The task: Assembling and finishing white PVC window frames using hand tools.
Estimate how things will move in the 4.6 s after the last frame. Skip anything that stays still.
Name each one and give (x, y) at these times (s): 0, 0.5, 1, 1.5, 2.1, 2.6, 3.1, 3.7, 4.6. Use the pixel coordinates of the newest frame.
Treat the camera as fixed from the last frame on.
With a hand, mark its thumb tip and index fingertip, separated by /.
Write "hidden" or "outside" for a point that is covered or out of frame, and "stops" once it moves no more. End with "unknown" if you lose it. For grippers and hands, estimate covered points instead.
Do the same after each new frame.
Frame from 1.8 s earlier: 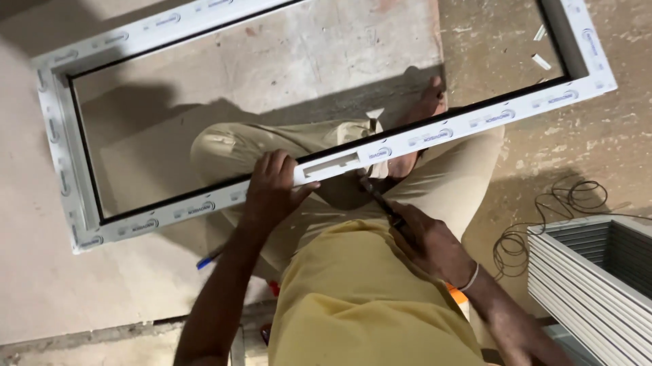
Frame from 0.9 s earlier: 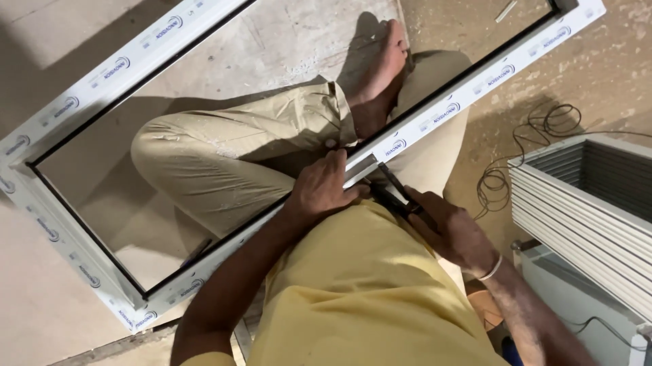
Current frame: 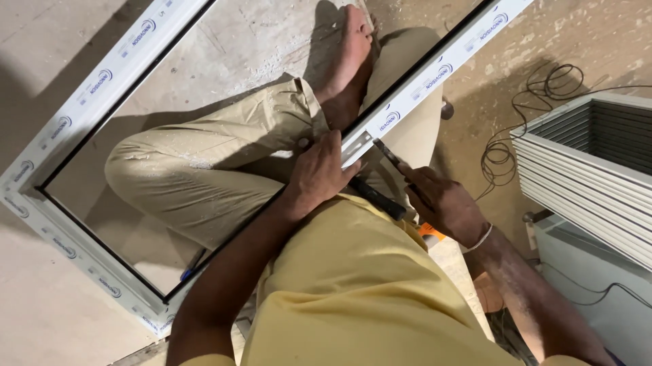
white PVC window frame: (354, 146) (358, 141) (363, 141) (361, 137) (360, 132) (361, 138) (359, 137) (355, 138) (360, 143)
white-handled chisel: (409, 175) (407, 168) (409, 169) (406, 162) (404, 154) (406, 166) (406, 158) (408, 156) (406, 149)
left hand: (357, 161)/(337, 133) (383, 155)/(350, 116) (382, 155)/(349, 115) (381, 152)/(349, 118) (381, 146)/(352, 119) (383, 152)/(347, 114) (384, 153)/(349, 114) (349, 149)/(341, 129) (360, 159)/(344, 136)
right hand: (407, 194)/(399, 162) (408, 189)/(402, 167) (408, 189)/(399, 164) (407, 184)/(400, 158) (402, 179)/(394, 153) (410, 186)/(401, 163) (407, 183)/(400, 158) (405, 178)/(401, 149) (408, 172)/(406, 159)

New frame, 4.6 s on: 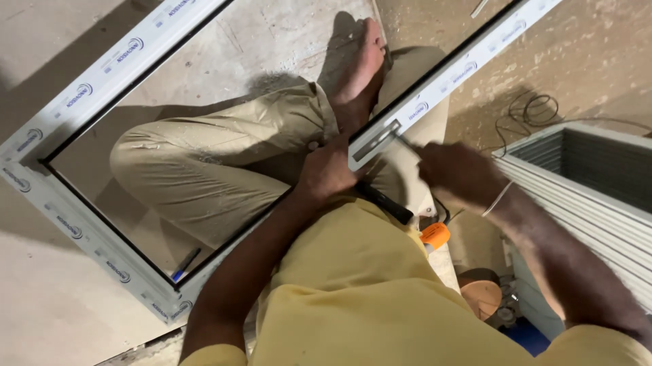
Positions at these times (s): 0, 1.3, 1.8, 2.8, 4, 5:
white PVC window frame: (375, 142) (378, 137) (377, 137) (376, 136) (310, 191) (268, 202)
white-handled chisel: (420, 151) (394, 184) (393, 182) (390, 179) (386, 162) (320, 182)
left hand: (375, 158)/(359, 135) (358, 173)/(336, 138) (359, 173)/(334, 138) (360, 171)/(335, 144) (286, 222)/(279, 182) (240, 226)/(216, 205)
right hand: (421, 173)/(418, 161) (403, 204)/(394, 181) (399, 203)/(390, 177) (396, 198)/(388, 174) (419, 166)/(390, 153) (349, 194)/(320, 178)

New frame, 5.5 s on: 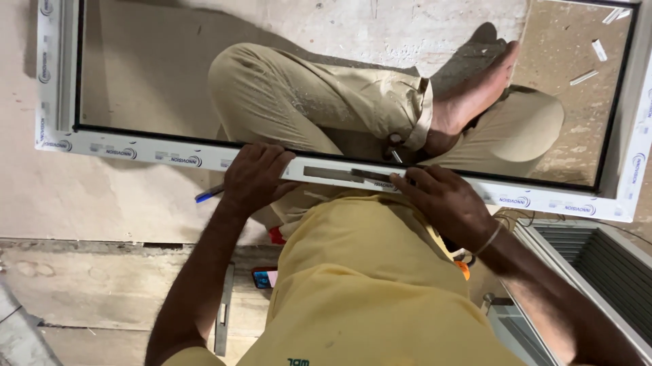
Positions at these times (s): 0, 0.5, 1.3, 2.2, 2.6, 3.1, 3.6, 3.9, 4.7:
white-handled chisel: (391, 179) (369, 177) (353, 166) (417, 163) (419, 164) (416, 164) (408, 189) (399, 192) (377, 146)
left hand: (298, 183)/(291, 155) (296, 186)/(291, 155) (301, 187)/(292, 153) (365, 195)/(359, 182) (358, 185)/(353, 182) (359, 187)/(357, 184) (217, 109)/(175, 92) (292, 181)/(281, 151) (304, 181)/(292, 159)
right hand: (413, 209)/(392, 176) (398, 200)/(373, 173) (373, 196)/(359, 160) (430, 193)/(427, 165) (427, 192)/(427, 168) (425, 192)/(423, 167) (427, 213)/(418, 190) (424, 216)/(405, 189) (386, 172)/(380, 147)

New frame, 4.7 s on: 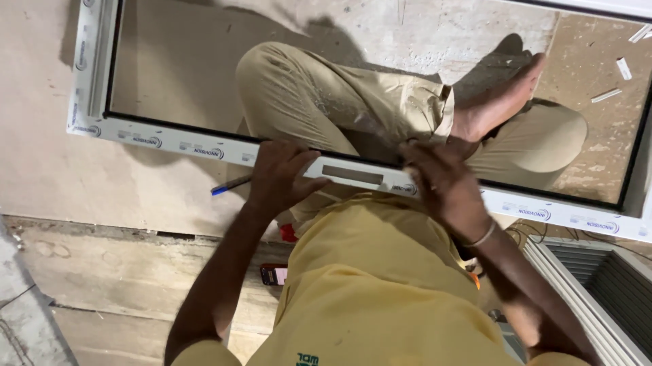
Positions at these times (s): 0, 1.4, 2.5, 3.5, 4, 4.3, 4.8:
white PVC window frame: (351, 175) (426, 8) stops
white-handled chisel: (400, 148) (486, 159) (480, 161) (437, 172) outside outside outside
red-headed mallet with black grip: (446, 209) (446, 209) (446, 209) (446, 209) (429, 193) stops
left hand: (323, 179)/(313, 156) (364, 38)/(348, 27) (321, 53)/(325, 53) (431, 178)/(440, 162) outside outside outside
right hand: (407, 175)/(403, 149) (467, 182)/(487, 155) (460, 184)/(478, 154) (464, 154)/(466, 132) (426, 207)/(431, 187) (428, 207)/(434, 184) (427, 207)/(433, 182)

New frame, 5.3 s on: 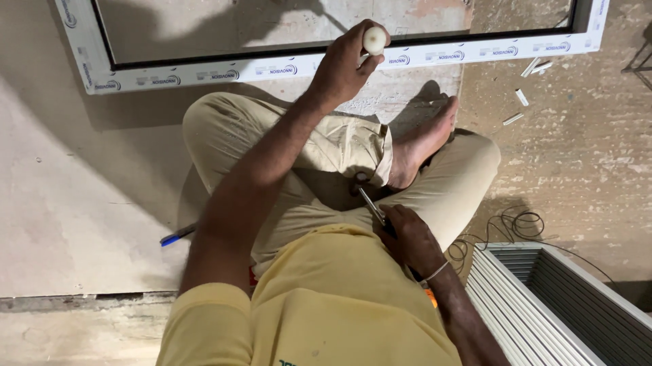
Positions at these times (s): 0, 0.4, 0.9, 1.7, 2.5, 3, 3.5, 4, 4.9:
white-handled chisel: (373, 43) (369, 45) (379, 49) (396, 51) (399, 45) (404, 48) (392, 38) (365, 36) (368, 42)
red-headed mallet with black grip: (379, 215) (379, 216) (448, 166) (425, 121) (434, 114) (441, 109) (427, 114) (445, 152) (440, 148)
left hand: (385, 57)/(382, 38) (383, 60)/(382, 43) (389, 65)/(384, 45) (400, 64)/(395, 45) (401, 60)/(402, 40) (403, 63)/(406, 42) (391, 50)/(394, 29) (378, 53)/(375, 38) (381, 56)/(378, 40)
right hand: (379, 231)/(381, 207) (380, 233)/(381, 209) (432, 192)/(451, 157) (425, 142)/(435, 113) (423, 140)/(439, 113) (433, 136)/(446, 110) (422, 138)/(437, 111) (435, 173)/(451, 148) (429, 173)/(445, 147)

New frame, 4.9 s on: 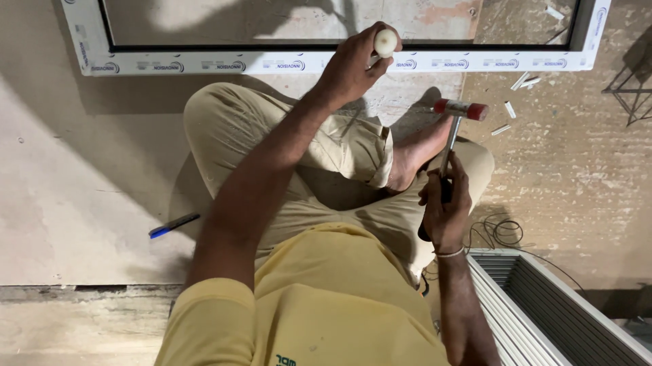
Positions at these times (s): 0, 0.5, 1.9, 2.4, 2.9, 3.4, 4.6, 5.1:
white-handled chisel: (383, 45) (380, 48) (401, 55) (400, 50) (402, 51) (401, 48) (308, 41) (305, 54)
red-headed mallet with black grip: (448, 155) (442, 150) (429, 109) (434, 112) (429, 108) (456, 137) (410, 180) (407, 167)
left hand: (394, 60)/(393, 43) (393, 63)/(392, 46) (406, 66)/(412, 44) (408, 65)/(408, 46) (409, 58)/(407, 46) (405, 60)/(409, 43) (333, 47)/(323, 30) (329, 52)/(301, 41)
right hand: (433, 178)/(451, 154) (430, 173)/(445, 145) (427, 143)/(429, 129) (421, 141)/(437, 114) (421, 136)/(432, 107) (441, 165)/(461, 137) (400, 186)/(411, 165) (400, 177)/(405, 155)

